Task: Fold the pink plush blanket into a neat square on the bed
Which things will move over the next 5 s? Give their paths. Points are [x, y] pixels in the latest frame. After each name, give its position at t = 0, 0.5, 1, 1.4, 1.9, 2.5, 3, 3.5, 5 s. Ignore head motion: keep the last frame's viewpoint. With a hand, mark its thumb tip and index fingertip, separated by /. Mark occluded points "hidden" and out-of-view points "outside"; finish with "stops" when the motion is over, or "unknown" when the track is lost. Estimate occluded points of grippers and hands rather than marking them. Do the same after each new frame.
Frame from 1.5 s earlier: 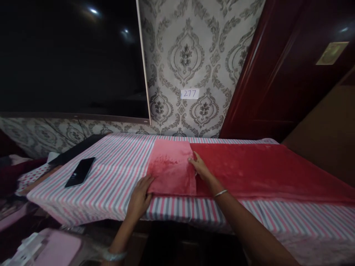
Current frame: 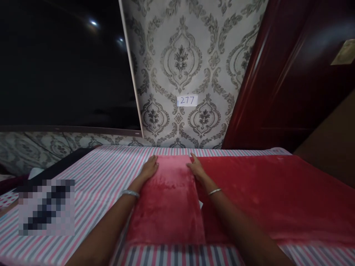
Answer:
pink plush blanket: [236, 198] [233, 199] [232, 200] [232, 200] [228, 201] [232, 197] [240, 196] [247, 199] [254, 202]
left hand: [157, 164]/[157, 158] [162, 167]/[161, 159] [163, 167]/[161, 160] [163, 167]/[161, 160] [162, 167]/[159, 160] [161, 166]/[159, 159] [162, 192]/[161, 178] [163, 191]/[162, 178] [166, 210]/[164, 192]
right hand: [186, 163]/[189, 153] [177, 163]/[180, 151] [176, 170]/[181, 161] [176, 169]/[181, 161] [176, 169]/[180, 161] [178, 167]/[181, 160] [166, 195]/[170, 179] [182, 191]/[185, 178] [186, 216]/[189, 195]

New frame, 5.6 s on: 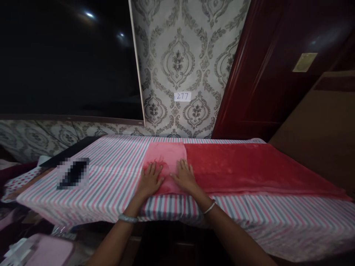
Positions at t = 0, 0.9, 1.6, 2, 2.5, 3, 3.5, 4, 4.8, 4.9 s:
pink plush blanket: [225, 168] [225, 169] [224, 169] [222, 171] [220, 171] [217, 170] [218, 170] [223, 169] stops
left hand: [162, 178]/[161, 166] [147, 181]/[147, 174] [144, 192]/[147, 184] [144, 195]/[146, 184] [142, 191]/[144, 186] [142, 190]/[144, 188] [137, 190]/[142, 187] [138, 194]/[142, 191] [156, 191]/[160, 182] [158, 189]/[160, 184]
right hand: [170, 173]/[177, 161] [176, 172]/[178, 163] [185, 193]/[181, 184] [186, 189]/[182, 186] [184, 178]/[180, 177] [183, 175]/[180, 173] [185, 179]/[181, 178] [189, 188]/[182, 186] [186, 190]/[181, 186] [186, 188]/[181, 186]

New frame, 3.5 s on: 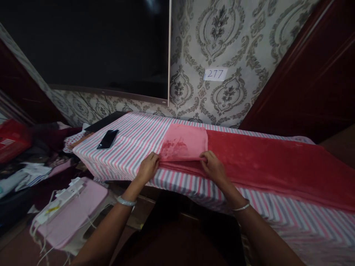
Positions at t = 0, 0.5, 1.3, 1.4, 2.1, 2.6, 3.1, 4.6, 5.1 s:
pink plush blanket: [243, 159] [250, 159] [253, 160] [253, 160] [250, 159] [240, 157] [244, 158] [231, 157] [221, 142]
left hand: [157, 161]/[161, 160] [157, 164]/[161, 163] [174, 165]/[178, 159] [175, 164]/[178, 160] [178, 167]/[182, 156] [178, 166]/[181, 155] [177, 166]/[180, 155] [166, 150]/[169, 144] [152, 132]/[154, 129]
right hand: [203, 161]/[199, 159] [205, 170]/[199, 167] [202, 171]/[198, 166] [202, 169]/[198, 166] [192, 168]/[192, 156] [193, 167]/[192, 156] [209, 148]/[208, 142] [193, 132]/[194, 131] [191, 107]/[192, 105]

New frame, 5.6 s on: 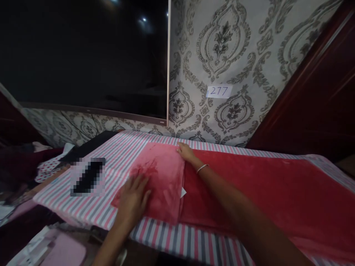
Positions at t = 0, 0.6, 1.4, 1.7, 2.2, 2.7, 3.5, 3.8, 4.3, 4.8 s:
pink plush blanket: [230, 192] [234, 190] [230, 191] [228, 188] [212, 182] [212, 176] [215, 180] [215, 178] [204, 179] [199, 179]
left hand: [147, 189]/[149, 178] [176, 217]/[180, 196] [178, 195]/[180, 178] [175, 192]/[177, 177] [173, 189]/[175, 177] unknown
right hand: [178, 150]/[177, 143] [181, 150]/[182, 145] [169, 158]/[173, 149] [173, 158]/[174, 150] [275, 182]/[272, 173] outside outside outside [289, 241]/[281, 208] [284, 234]/[266, 203]

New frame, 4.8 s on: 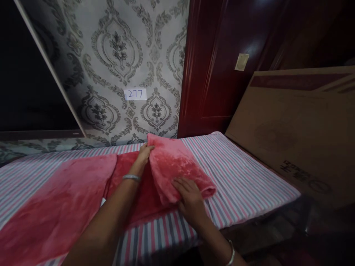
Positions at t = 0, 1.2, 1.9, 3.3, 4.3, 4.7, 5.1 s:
pink plush blanket: [118, 188] [118, 190] [126, 188] [124, 191] [123, 193] [124, 189] [122, 188]
left hand: [157, 149]/[156, 146] [153, 153]/[148, 145] [161, 181]/[163, 178] [156, 208]/[157, 196] [157, 201]/[157, 194] [153, 188]/[158, 181] [154, 188]/[158, 186]
right hand: [183, 202]/[170, 184] [168, 207]/[157, 195] [189, 197]/[185, 190] [205, 192]/[201, 184] [205, 189]/[202, 190] [205, 184]/[202, 184] [208, 183]/[202, 182]

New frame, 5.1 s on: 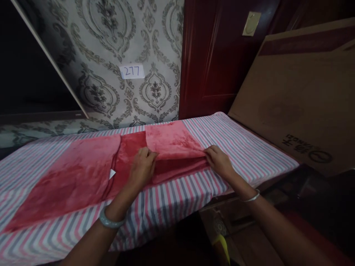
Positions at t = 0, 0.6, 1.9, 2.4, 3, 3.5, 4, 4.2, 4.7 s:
left hand: [155, 159]/[159, 158] [156, 175]/[161, 172] [149, 129]/[147, 123] [151, 132]/[149, 123] [149, 130]/[148, 124] [149, 131]/[148, 127] [149, 127]/[147, 126] [152, 130]/[148, 125] [169, 141]/[162, 133]
right hand: [206, 156]/[200, 155] [208, 163]/[202, 161] [160, 174]/[155, 169] [160, 173]/[155, 168] [158, 173]/[153, 168] [156, 174]/[152, 169] [159, 173]/[152, 169] [155, 178]/[150, 171] [174, 141]/[175, 133]

